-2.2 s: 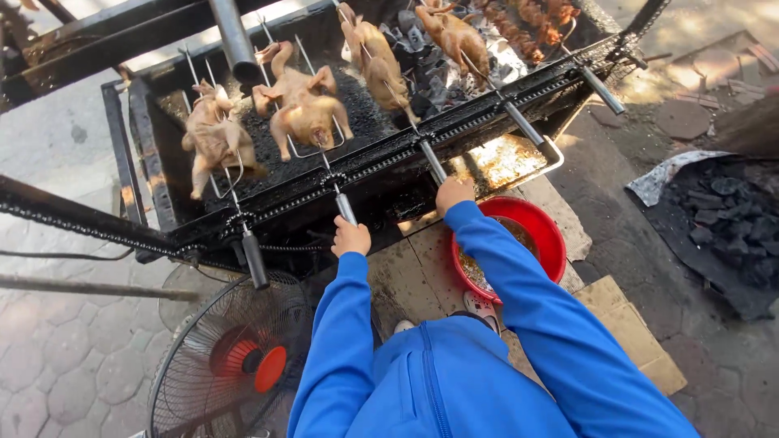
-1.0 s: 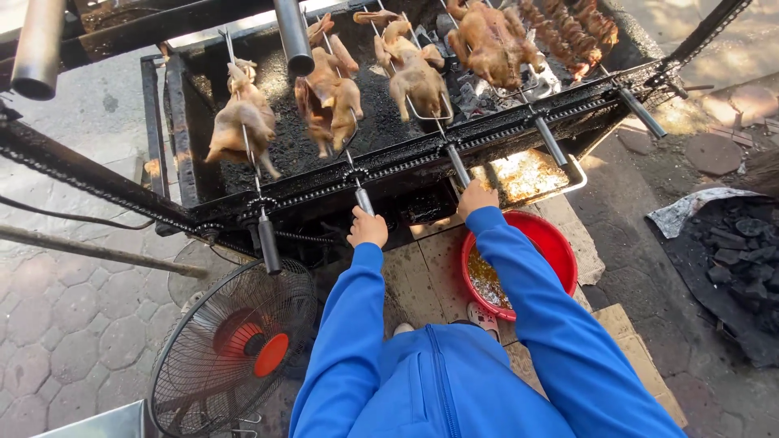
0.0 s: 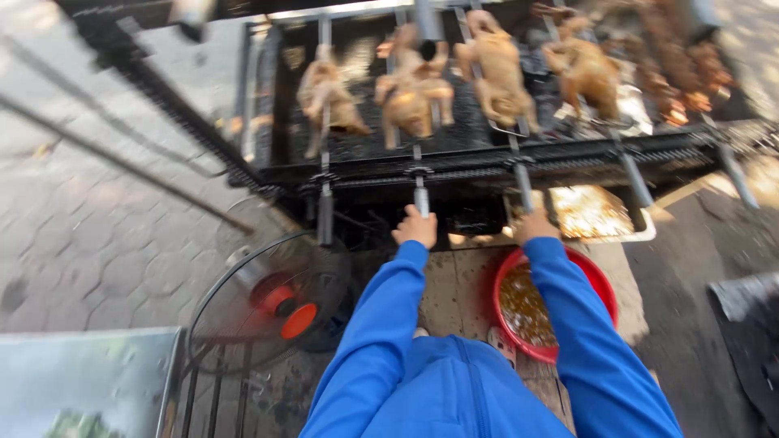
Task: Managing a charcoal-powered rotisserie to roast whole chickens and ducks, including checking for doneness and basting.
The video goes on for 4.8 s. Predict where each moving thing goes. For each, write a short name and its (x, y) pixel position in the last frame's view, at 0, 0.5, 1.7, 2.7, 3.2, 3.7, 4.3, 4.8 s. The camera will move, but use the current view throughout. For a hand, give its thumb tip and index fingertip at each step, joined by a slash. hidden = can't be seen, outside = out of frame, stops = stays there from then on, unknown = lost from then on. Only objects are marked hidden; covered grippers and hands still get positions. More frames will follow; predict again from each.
whole duck on steel-handled spit: (500, 79) (468, 75) (465, 82) (472, 70) (496, 77) (489, 68) (494, 61) (495, 75)
whole duck on steel-handled spit: (413, 91) (387, 82) (391, 62) (408, 78) stops
whole chicken on black-handled spit: (327, 100) (327, 100) (327, 100) (315, 93) (324, 87) (322, 89) (324, 73) (328, 85)
left hand: (432, 213)/(413, 212) (417, 209)/(399, 211) (408, 195)/(392, 187) (327, 218)/(308, 208) (326, 220)/(306, 202) (328, 224)/(312, 195) (329, 214)/(317, 186) (331, 219)/(321, 191)
right hand: (516, 224)/(538, 212) (510, 213)/(525, 201) (520, 175)/(544, 154) (510, 205)/(532, 189) (514, 208)/(536, 197) (510, 212)/(533, 200) (517, 209)/(541, 192) (514, 211)/(537, 197)

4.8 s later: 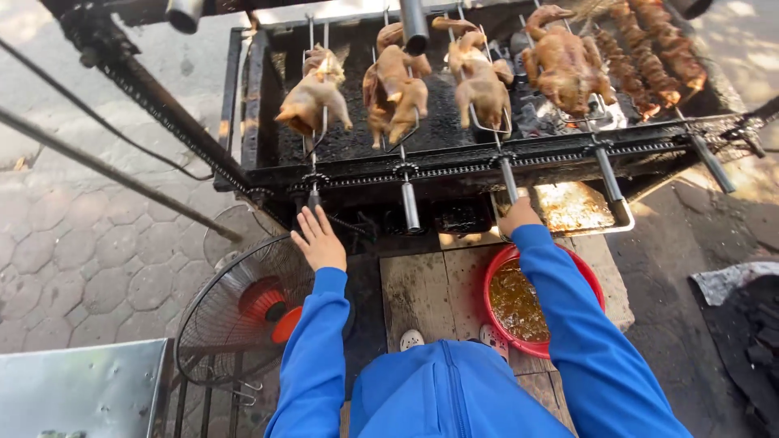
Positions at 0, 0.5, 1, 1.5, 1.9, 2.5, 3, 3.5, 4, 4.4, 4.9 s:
whole duck on steel-handled spit: (481, 88) (494, 81) (491, 78) (491, 81) (495, 89) (502, 79) (495, 82) (494, 86) (500, 91) (502, 76) (495, 74)

